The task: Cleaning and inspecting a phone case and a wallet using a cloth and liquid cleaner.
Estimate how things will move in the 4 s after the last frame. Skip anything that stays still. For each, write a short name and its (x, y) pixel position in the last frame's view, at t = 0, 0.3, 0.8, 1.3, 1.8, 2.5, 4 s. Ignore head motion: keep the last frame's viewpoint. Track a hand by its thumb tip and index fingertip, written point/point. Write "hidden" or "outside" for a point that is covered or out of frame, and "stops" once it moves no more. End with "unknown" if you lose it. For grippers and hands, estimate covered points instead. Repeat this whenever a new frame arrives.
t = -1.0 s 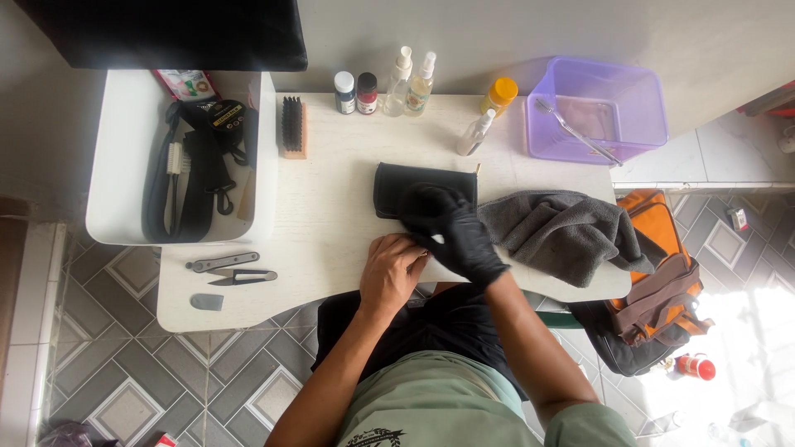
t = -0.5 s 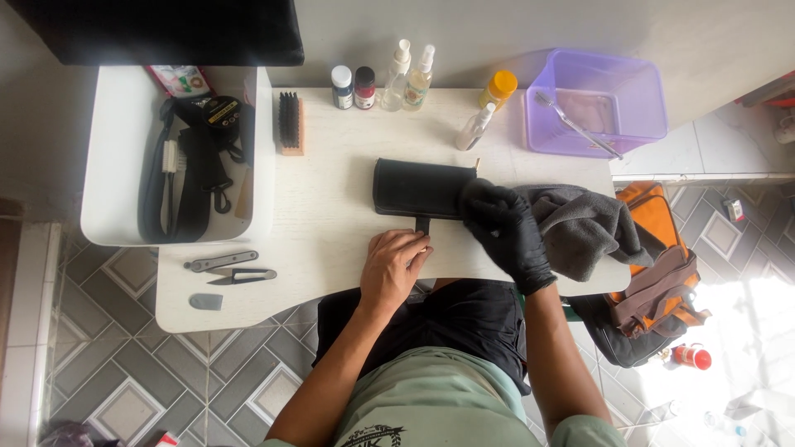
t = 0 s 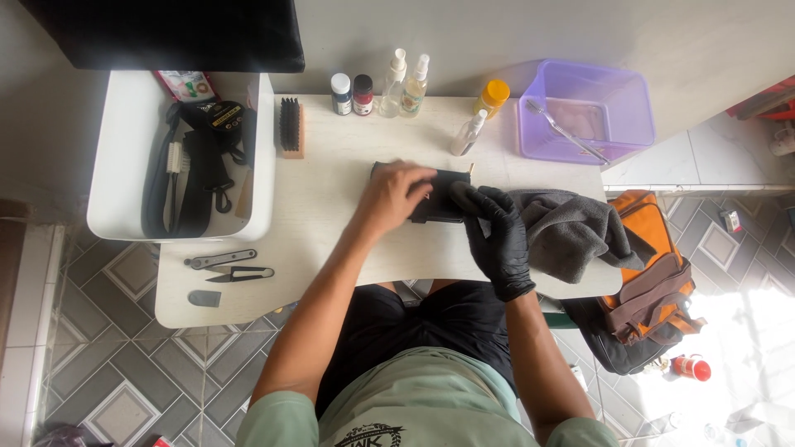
black leather wallet phone case: (425, 195) (423, 189) (423, 192) (422, 201) (434, 207) (435, 217) (434, 220)
round black applicator sponge: (468, 200) (423, 210) (437, 220) (466, 214) (423, 208) (453, 200) (431, 206)
left hand: (426, 188)/(431, 177) (401, 156)/(405, 142) (395, 155)/(389, 145) (408, 229)/(384, 171) (402, 243)/(386, 178) (410, 241)/(384, 193) (409, 243)/(368, 206)
right hand: (464, 214)/(466, 193) (423, 240)/(411, 225) (438, 245)/(432, 227) (470, 232)/(468, 214) (419, 233)/(422, 215) (436, 230)/(440, 200) (422, 236)/(425, 202)

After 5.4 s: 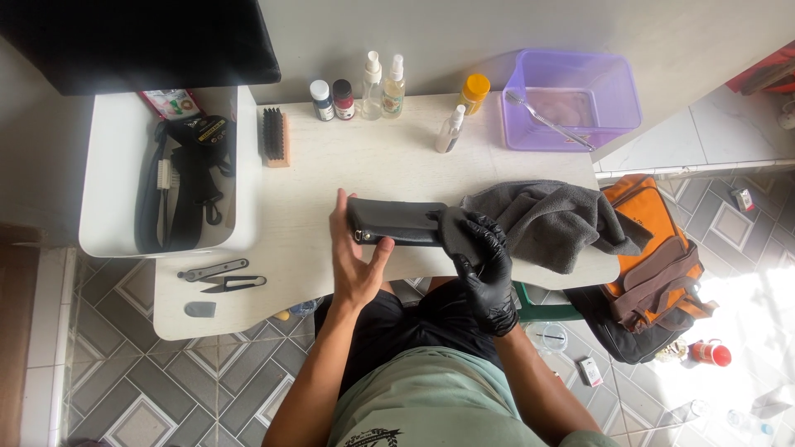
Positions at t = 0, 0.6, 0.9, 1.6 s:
black leather wallet phone case: (402, 222) (360, 230) (328, 238) (363, 229)
round black applicator sponge: (460, 233) (478, 210) (425, 219) (509, 210)
gray microfiber cloth: (550, 222) (550, 222) (535, 233) (495, 231)
left hand: (389, 238)/(339, 191) (362, 259)/(293, 211) (335, 281)/(240, 229) (376, 276)/(293, 218)
right hand: (452, 252)/(463, 221) (469, 223)/(479, 199) (415, 229)/(422, 207) (509, 224)/(514, 204)

